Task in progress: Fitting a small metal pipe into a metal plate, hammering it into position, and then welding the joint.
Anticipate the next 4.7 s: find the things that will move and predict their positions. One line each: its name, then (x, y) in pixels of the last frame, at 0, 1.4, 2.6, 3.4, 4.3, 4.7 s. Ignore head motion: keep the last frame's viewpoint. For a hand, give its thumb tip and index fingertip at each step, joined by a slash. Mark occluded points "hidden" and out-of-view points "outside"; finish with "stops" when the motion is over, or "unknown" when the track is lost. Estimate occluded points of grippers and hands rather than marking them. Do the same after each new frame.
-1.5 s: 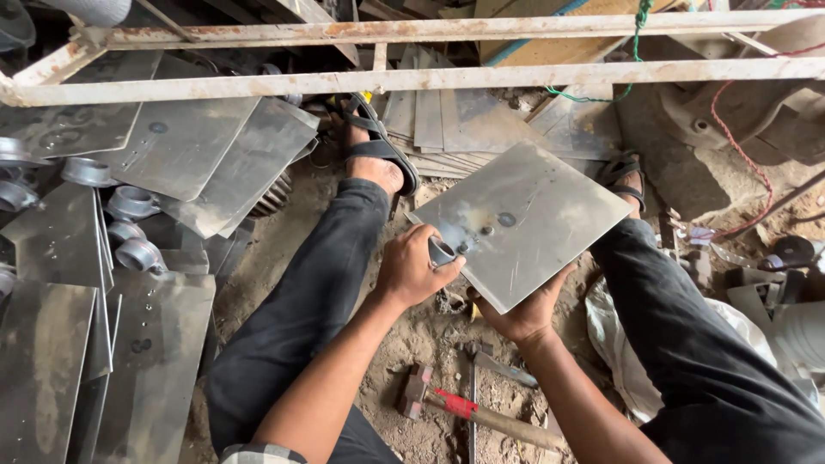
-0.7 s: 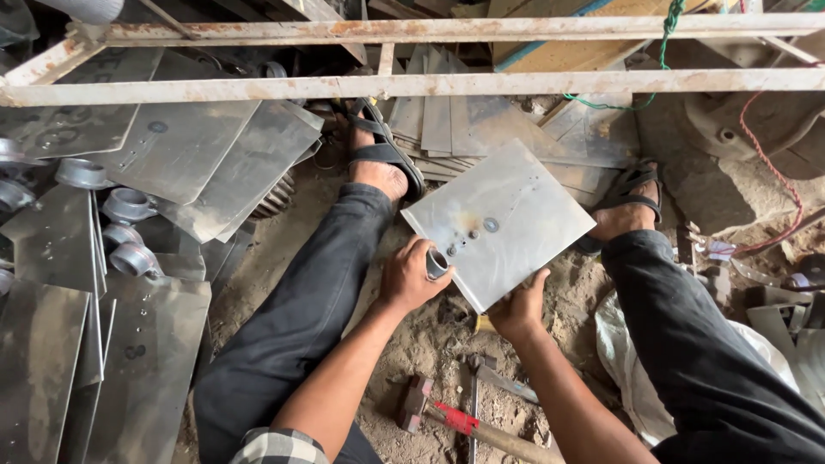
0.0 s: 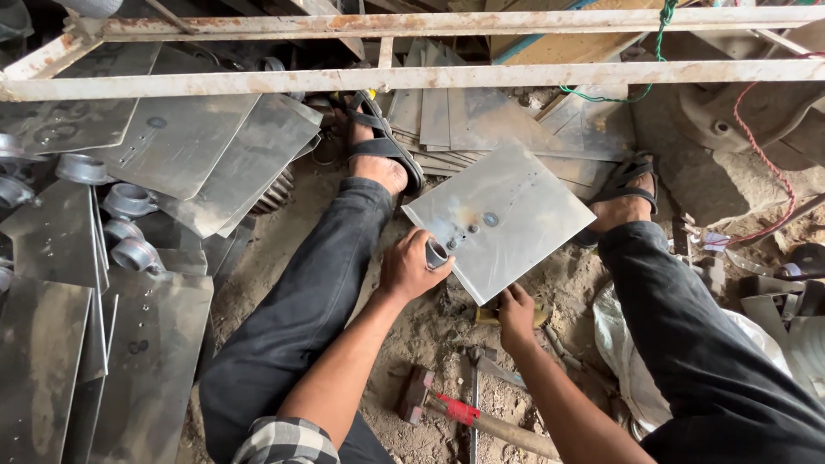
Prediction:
metal plate with pipe socket: (499, 220) (502, 177) (519, 170) (499, 205) (498, 222) (498, 208)
left hand: (450, 256)/(431, 242) (428, 207)/(418, 221) (418, 226)/(422, 233) (439, 242)/(422, 233) (447, 257)/(428, 243) (444, 258)/(429, 237)
right hand: (503, 287)/(498, 279) (458, 254)/(459, 247) (478, 230)/(475, 224) (562, 246)/(487, 231) (522, 251)/(493, 247) (547, 264)/(525, 269)

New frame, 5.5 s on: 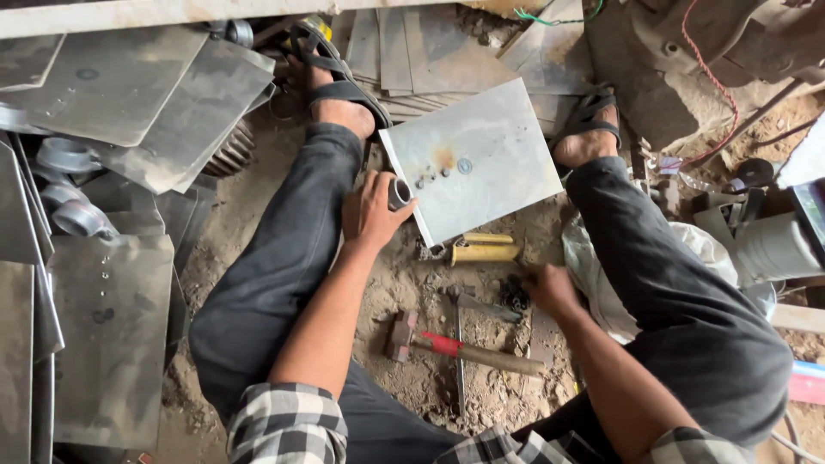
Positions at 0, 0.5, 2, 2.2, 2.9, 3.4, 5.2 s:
right hand: (524, 281)/(520, 271) (527, 289)/(517, 274) (433, 168)/(430, 164) (429, 167)/(426, 162) (457, 184)/(457, 178) (513, 277)/(507, 264) unknown

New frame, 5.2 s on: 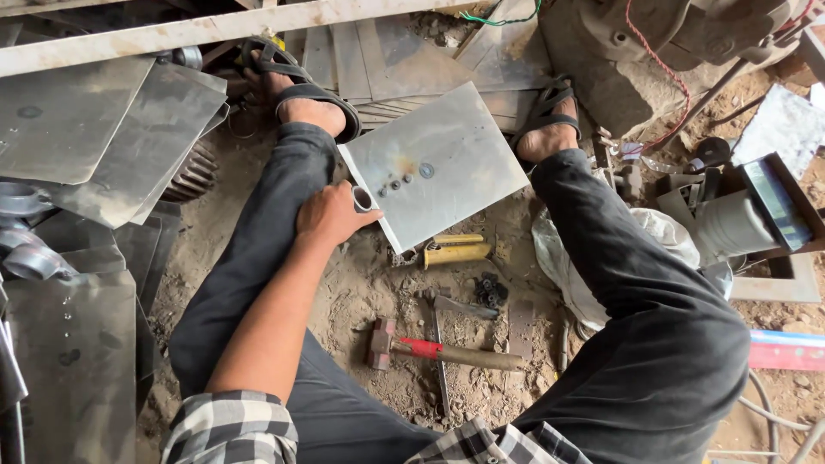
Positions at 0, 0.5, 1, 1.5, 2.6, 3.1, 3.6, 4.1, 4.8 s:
left hand: (381, 217)/(349, 198) (378, 219)/(345, 203) (381, 220)/(349, 203) (380, 222)/(355, 207) (375, 211)/(363, 210) stops

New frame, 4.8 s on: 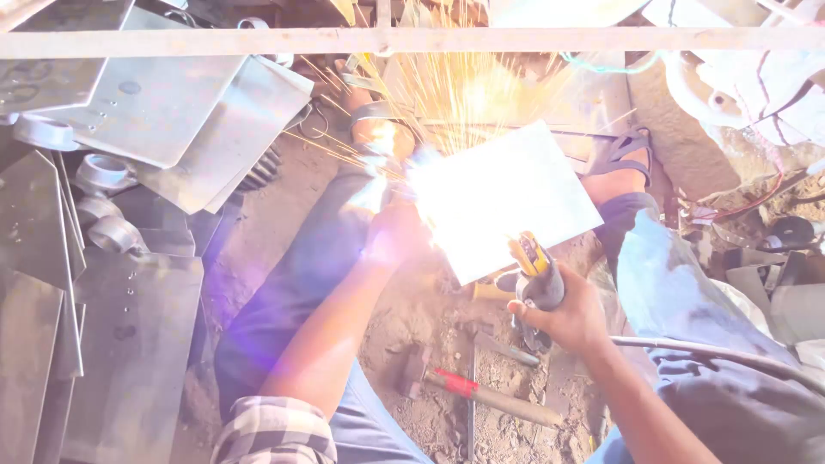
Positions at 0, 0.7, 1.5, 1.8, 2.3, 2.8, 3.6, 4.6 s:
right hand: (519, 309)/(534, 277) (518, 312)/(535, 270) (521, 310)/(538, 280) (521, 310)/(537, 271) (518, 311)/(532, 271) (516, 309)/(533, 279) (519, 308)/(533, 269) (522, 300)/(540, 262)

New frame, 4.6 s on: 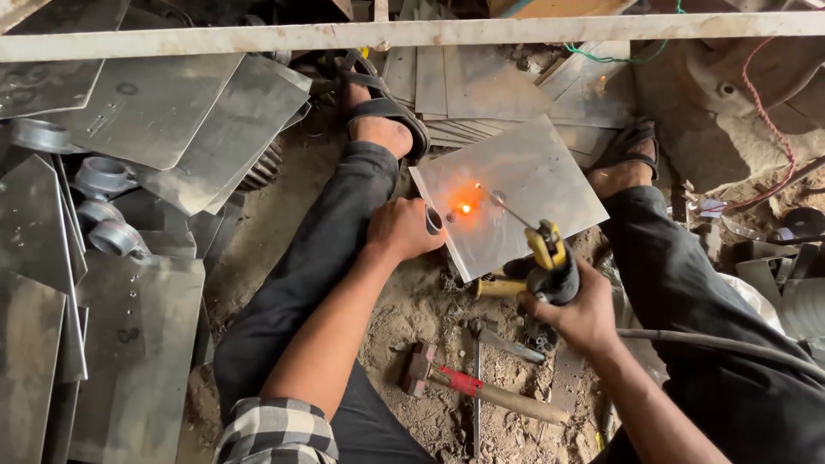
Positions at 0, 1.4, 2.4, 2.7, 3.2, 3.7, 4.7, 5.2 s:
yellow and black welding electrode holder: (552, 260) (550, 263) (557, 261) (542, 266) (541, 267) (566, 250) (532, 284) (559, 265)
right hand: (523, 299)/(541, 260) (526, 302)/(541, 268) (529, 301)/(545, 260) (521, 307)/(534, 270) (520, 309)/(533, 276) (536, 283)/(541, 272) (527, 318)/(538, 278) (535, 304)/(548, 270)

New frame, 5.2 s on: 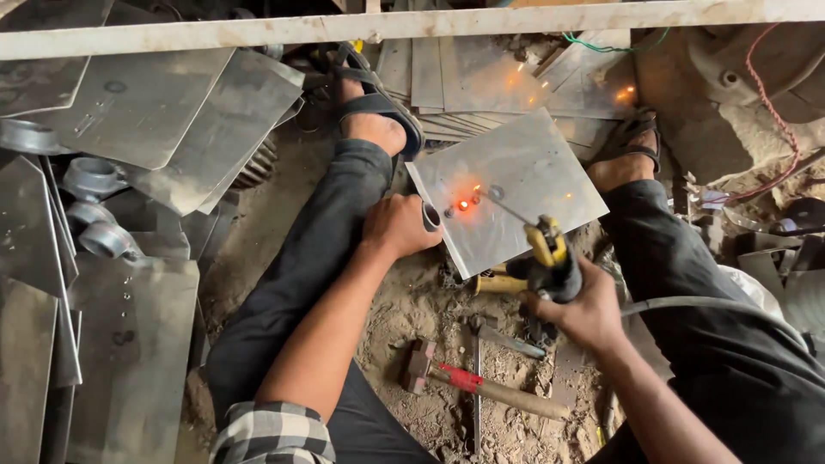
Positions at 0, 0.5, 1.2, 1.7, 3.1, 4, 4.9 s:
hammer with red-banded wooden handle: (474, 384) (474, 384) (474, 384) (474, 384) (481, 381) (555, 216) (507, 234)
right hand: (528, 298)/(541, 263) (518, 305)/(531, 273) (527, 298)/(546, 269) (585, 167)/(594, 181) (489, 394)/(483, 363) (546, 252)/(551, 253) (517, 260)/(538, 278)

